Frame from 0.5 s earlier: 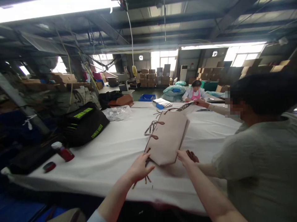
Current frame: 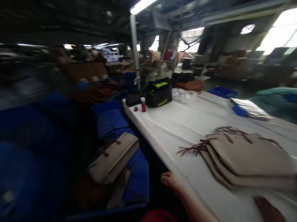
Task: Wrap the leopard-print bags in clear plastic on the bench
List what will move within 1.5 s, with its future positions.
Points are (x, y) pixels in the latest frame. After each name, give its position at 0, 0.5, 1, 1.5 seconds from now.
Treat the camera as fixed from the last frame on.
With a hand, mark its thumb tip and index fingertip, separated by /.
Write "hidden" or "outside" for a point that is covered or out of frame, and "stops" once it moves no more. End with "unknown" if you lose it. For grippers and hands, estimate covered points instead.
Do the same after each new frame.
right hand: (161, 180)/(162, 179) outside outside outside

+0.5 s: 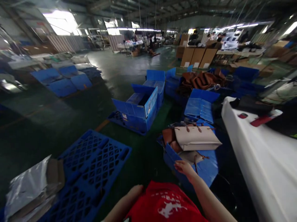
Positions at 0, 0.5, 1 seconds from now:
left hand: (141, 193)/(140, 194) (121, 172)/(123, 174) (111, 124)/(113, 127)
right hand: (175, 164)/(175, 163) (151, 138)/(151, 139) (136, 102)/(136, 103)

